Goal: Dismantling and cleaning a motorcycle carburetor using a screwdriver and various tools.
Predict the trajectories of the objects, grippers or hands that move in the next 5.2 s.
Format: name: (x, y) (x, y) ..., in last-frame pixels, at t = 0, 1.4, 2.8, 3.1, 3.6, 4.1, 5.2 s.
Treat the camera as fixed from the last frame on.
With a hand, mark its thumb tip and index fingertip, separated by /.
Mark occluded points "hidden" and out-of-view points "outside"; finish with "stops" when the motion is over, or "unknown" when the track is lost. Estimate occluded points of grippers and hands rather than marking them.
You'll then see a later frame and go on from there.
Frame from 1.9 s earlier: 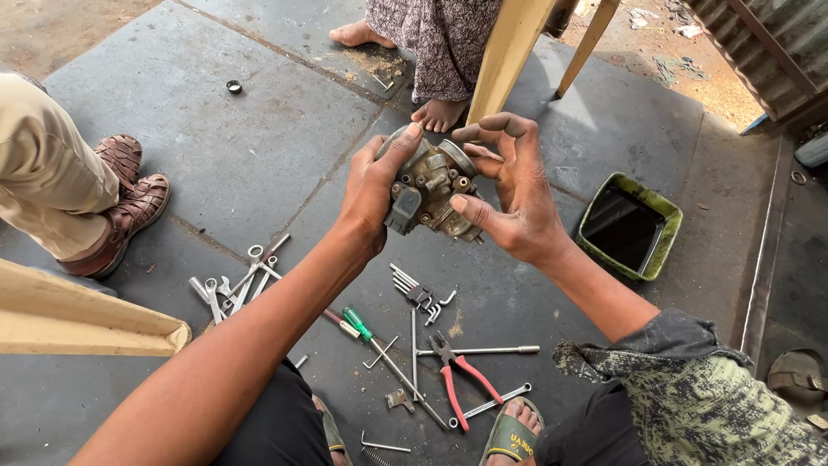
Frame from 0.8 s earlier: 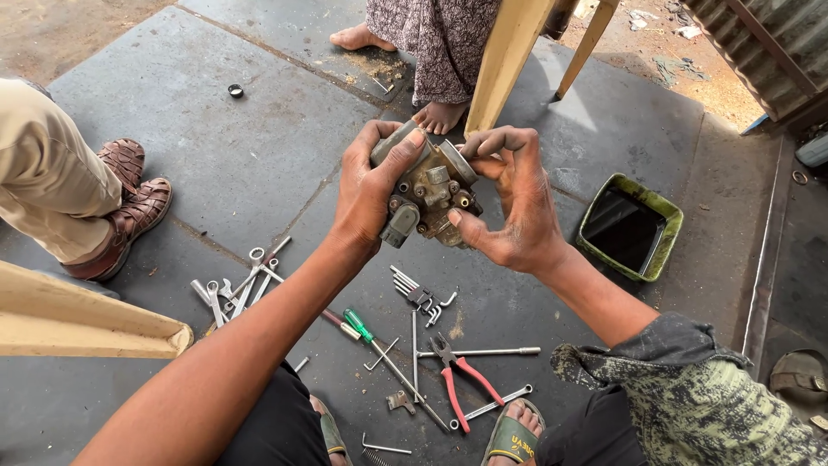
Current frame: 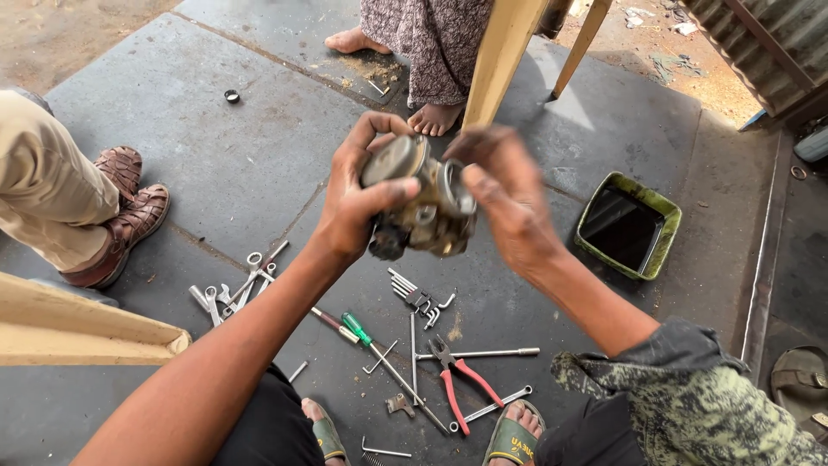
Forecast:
metal carburetor: (419, 197) (411, 201) (410, 206) (411, 209) (418, 204) (416, 205) (388, 206)
left hand: (410, 189)/(405, 133) (394, 144)/(395, 164) (396, 144)/(397, 167) (402, 150)/(401, 172) (414, 154)/(407, 167) (415, 160)/(406, 170) (377, 152)/(370, 170)
right hand: (468, 181)/(464, 141) (430, 279)/(423, 215) (420, 258)/(409, 205) (421, 262)/(409, 211) (424, 220)/(445, 158) (415, 222)/(424, 163) (460, 251)/(472, 244)

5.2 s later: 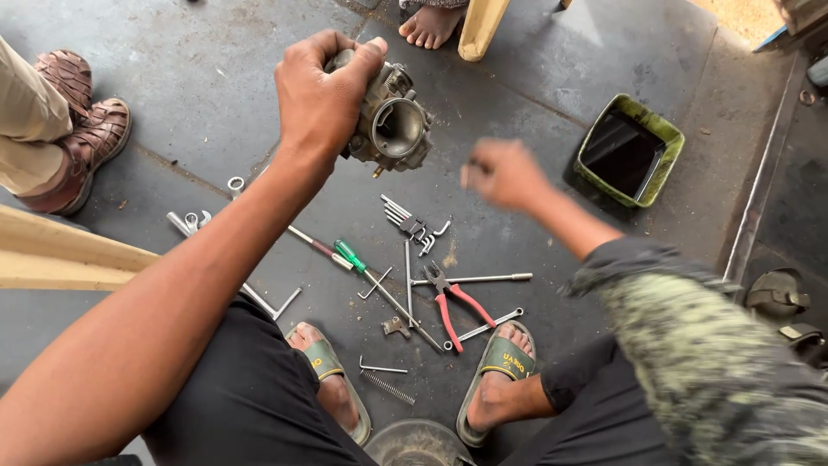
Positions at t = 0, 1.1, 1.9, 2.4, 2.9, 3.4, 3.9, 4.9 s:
metal carburetor: (388, 116) (393, 124) (396, 158) (425, 188) (397, 164) (383, 155) (352, 137) (399, 136)
green-handled screwdriver: (386, 293) (386, 293) (386, 293) (386, 293) (386, 293) (386, 293) (387, 256) (680, 155)
long coil spring: (387, 387) (403, 321) (403, 399) stops
left hand: (376, 46)/(367, 72) (368, 36)/(367, 85) (397, 62)/(413, 119) (422, 129)/(384, 112) (396, 131)/(407, 154) (386, 146)/(383, 131) (361, 110)/(348, 109) (392, 99)/(393, 145)
right hand: (459, 176)/(472, 168) (408, 318)/(401, 310) (427, 215)/(415, 220) (483, 179)/(438, 163) (447, 124)/(421, 111) (388, 293)/(391, 283) (397, 277)/(393, 274) outside

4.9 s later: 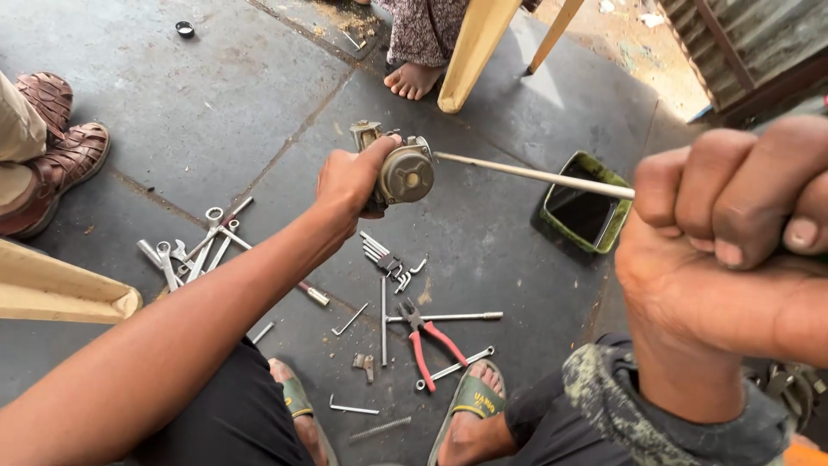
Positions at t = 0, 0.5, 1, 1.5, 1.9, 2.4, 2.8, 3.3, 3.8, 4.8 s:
metal carburetor: (397, 168) (401, 165) (408, 168) (416, 168) (418, 167) (421, 169) (422, 172) (423, 172) (413, 172) (392, 287)
green-handled screwdriver: (621, 193) (638, 195) (642, 192) (653, 211) (656, 206) (660, 210) (664, 211) (667, 213) (651, 160) (485, 191)
left hand: (396, 137)/(390, 176) (399, 133)/(376, 161) (407, 136)/(387, 172) (415, 136)/(391, 171) (417, 133)/(394, 167) (418, 137)/(392, 167) (419, 138)/(393, 169) (418, 139)/(397, 171) (412, 141)/(390, 176) (373, 279)/(361, 290)
right hand: outside/(779, 244) outside/(800, 253) outside/(801, 260) outside/(747, 248) (646, 306)/(613, 299) (645, 363)/(609, 338) (643, 404)/(604, 366) outside/(821, 403) outside/(697, 142) (609, 119)/(553, 143)

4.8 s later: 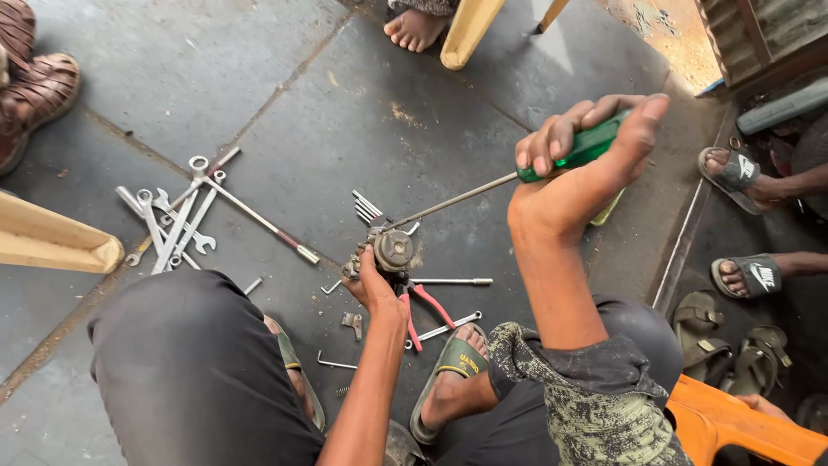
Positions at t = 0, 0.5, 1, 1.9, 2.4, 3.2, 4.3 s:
metal carburetor: (387, 255) (383, 251) (394, 251) (394, 242) (395, 242) (392, 240) (395, 235)
green-handled screwdriver: (511, 177) (534, 163) (580, 127) (561, 113) (548, 99) (552, 96) (582, 127)
left hand: (369, 247)/(355, 255) (368, 245)/(337, 275) (386, 243)/(358, 245) (377, 231)/(363, 237) (376, 230)/(367, 238) (373, 225)/(361, 242) (378, 221)/(369, 233)
right hand: (664, 118)/(592, 134) (706, 112)/(616, 128) (682, 84)/(611, 76) (452, 165)/(457, 149) (446, 164)/(451, 152) (474, 142)/(467, 117) (507, 167)/(504, 152)

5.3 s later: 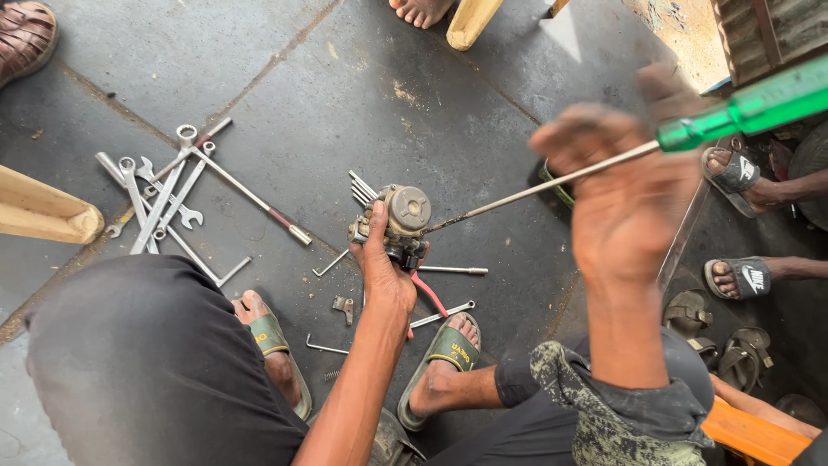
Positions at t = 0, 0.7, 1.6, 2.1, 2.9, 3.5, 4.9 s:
metal carburetor: (399, 223) (405, 226) (405, 222) (403, 220) (406, 219) (408, 216) (421, 226)
green-handled screwdriver: (634, 153) (643, 180) (624, 106) (630, 107) (640, 91) (646, 83) (663, 88)
left hand: (383, 208)/(366, 220) (399, 214)/(352, 221) (385, 204)/(387, 207) (384, 202)/(386, 204) (386, 201)/(392, 203) (396, 206)/(381, 204) (414, 214)/(392, 212)
right hand: (654, 157)/(598, 127) outside/(750, 143) (563, 143)/(558, 91) (576, 153)/(564, 131) (566, 144)/(560, 119) (561, 132)/(576, 99) (582, 113)/(609, 86)

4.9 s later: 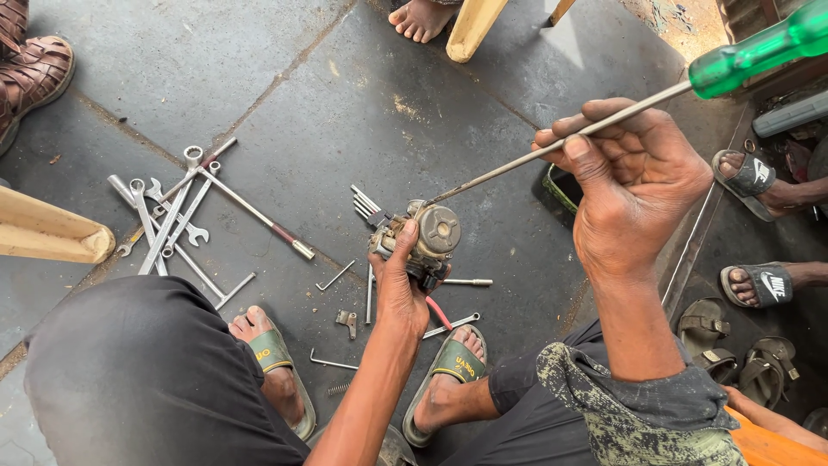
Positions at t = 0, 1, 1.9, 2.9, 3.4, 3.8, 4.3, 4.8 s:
metal carburetor: (420, 241) (422, 240) (423, 241) (409, 237) (387, 238) (362, 247) (359, 270) (360, 269)
green-handled screwdriver: (640, 106) (638, 104) (676, 92) (450, 149) (435, 195) (425, 259) (411, 281) (408, 268)
left hand: (412, 229)/(393, 227) (414, 229)/(395, 229) (418, 231)/(394, 229) (419, 233)/(369, 229) (368, 225)/(376, 226) (358, 239)/(327, 248) (362, 260)/(325, 269) (367, 259)/(327, 271)
right hand: (565, 131)/(589, 105) (541, 146)/(545, 121) (630, 110)/(643, 77) (442, 201)/(471, 195) (432, 244)/(450, 238) (410, 285)/(424, 278) (411, 276)/(423, 275) (387, 278)/(387, 276)

